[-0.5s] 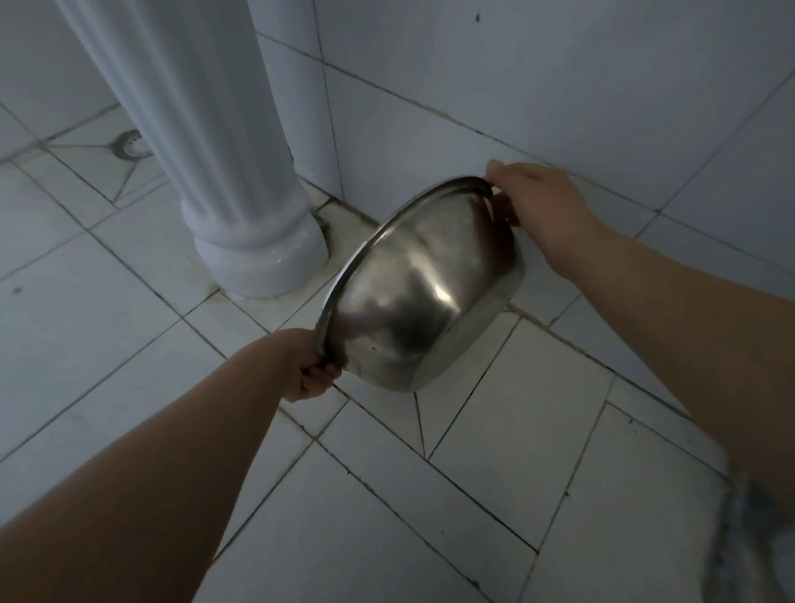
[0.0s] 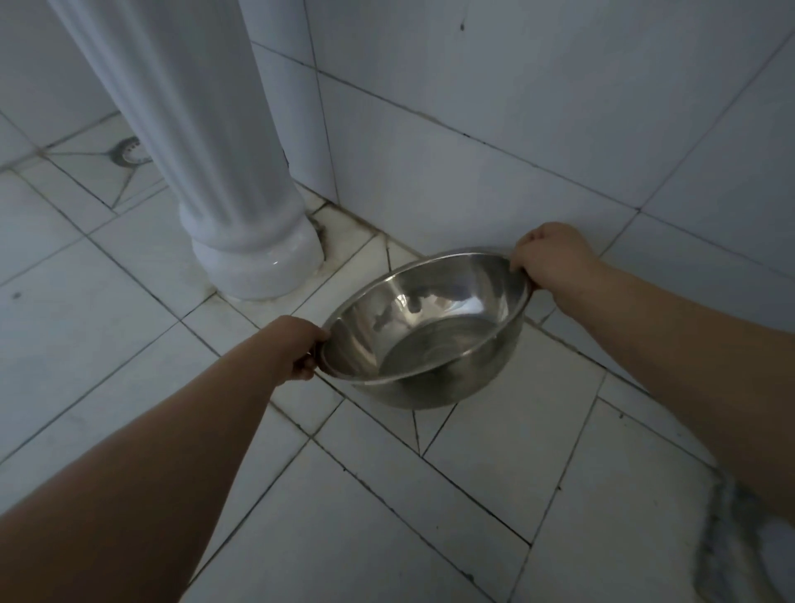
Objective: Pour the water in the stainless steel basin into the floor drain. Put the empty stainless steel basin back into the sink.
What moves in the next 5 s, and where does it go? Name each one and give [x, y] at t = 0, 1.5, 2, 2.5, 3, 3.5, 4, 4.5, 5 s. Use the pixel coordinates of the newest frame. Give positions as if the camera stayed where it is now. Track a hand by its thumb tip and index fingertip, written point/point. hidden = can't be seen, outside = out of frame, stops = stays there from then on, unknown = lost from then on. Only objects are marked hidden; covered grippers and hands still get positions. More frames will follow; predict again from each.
stainless steel basin: [426, 328] [444, 302] hidden hidden hidden hidden hidden hidden hidden
left hand: [325, 340]/[323, 350] [207, 368]/[225, 318] unknown
right hand: [518, 272]/[514, 270] [645, 271]/[627, 270] unknown

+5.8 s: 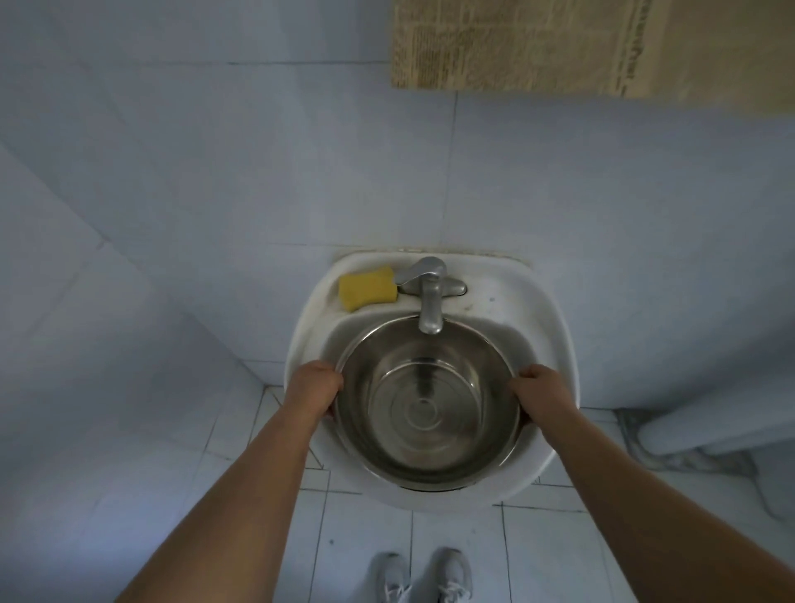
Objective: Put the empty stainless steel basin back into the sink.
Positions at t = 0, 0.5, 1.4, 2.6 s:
left hand: [333, 392]/[341, 387] [335, 391]/[350, 373] [337, 393]/[351, 377] [346, 392]/[355, 386]
right hand: [517, 387]/[508, 387] [509, 390]/[502, 387] [515, 398]/[504, 393] [521, 408]/[513, 397]

